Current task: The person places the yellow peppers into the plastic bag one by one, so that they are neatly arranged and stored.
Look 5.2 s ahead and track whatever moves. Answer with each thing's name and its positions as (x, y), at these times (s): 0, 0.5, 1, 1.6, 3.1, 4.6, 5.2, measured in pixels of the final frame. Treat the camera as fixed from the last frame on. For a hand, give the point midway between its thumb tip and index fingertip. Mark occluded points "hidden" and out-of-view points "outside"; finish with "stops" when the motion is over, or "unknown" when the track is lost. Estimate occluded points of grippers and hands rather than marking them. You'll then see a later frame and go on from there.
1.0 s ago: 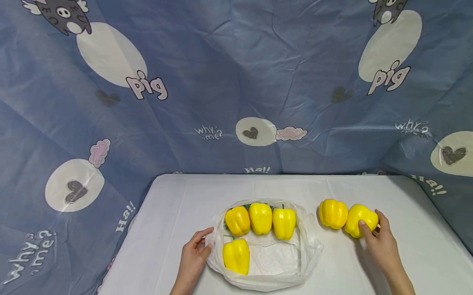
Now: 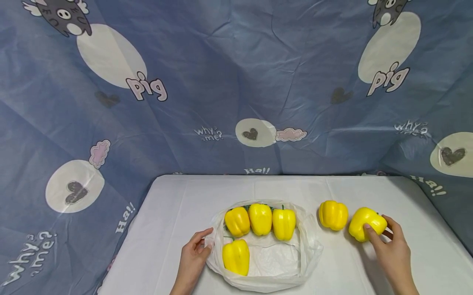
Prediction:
yellow bell pepper: (367, 225) (368, 225) (363, 224) (357, 223) (317, 231) (288, 242) (281, 246)
right hand: (372, 220) (374, 221) (368, 219) (360, 216) (317, 221) (286, 233) (277, 237)

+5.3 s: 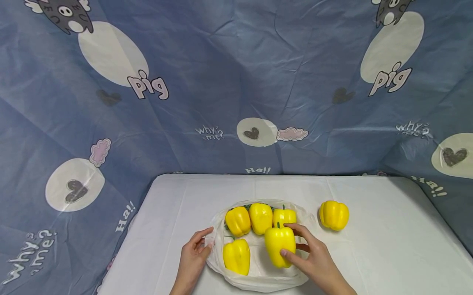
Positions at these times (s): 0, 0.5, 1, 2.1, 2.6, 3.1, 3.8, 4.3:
yellow bell pepper: (280, 247) (274, 249) (269, 251) (265, 254) stops
right hand: (277, 238) (271, 240) (265, 242) (261, 246) (262, 245) (263, 245) (270, 243) (284, 239)

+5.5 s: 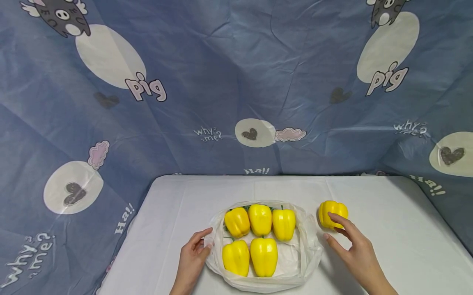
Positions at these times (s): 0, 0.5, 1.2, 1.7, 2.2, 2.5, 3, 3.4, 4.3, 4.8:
right hand: (322, 226) (332, 218) (334, 210) (333, 208) (331, 211) (329, 211) (330, 211) (329, 210) (334, 214) (334, 214)

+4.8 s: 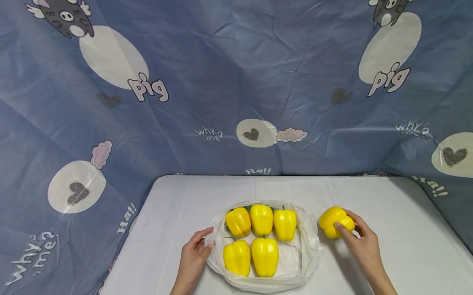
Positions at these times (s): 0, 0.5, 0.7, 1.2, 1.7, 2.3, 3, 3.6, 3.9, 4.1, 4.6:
yellow bell pepper: (336, 222) (334, 221) (332, 220) (326, 221) (320, 225) (311, 233) (300, 245) (294, 249) (294, 252) (293, 252) (293, 256)
right hand: (335, 215) (334, 213) (331, 213) (324, 215) (317, 220) (307, 227) (294, 239) (285, 245) (285, 246) (285, 247) (283, 251)

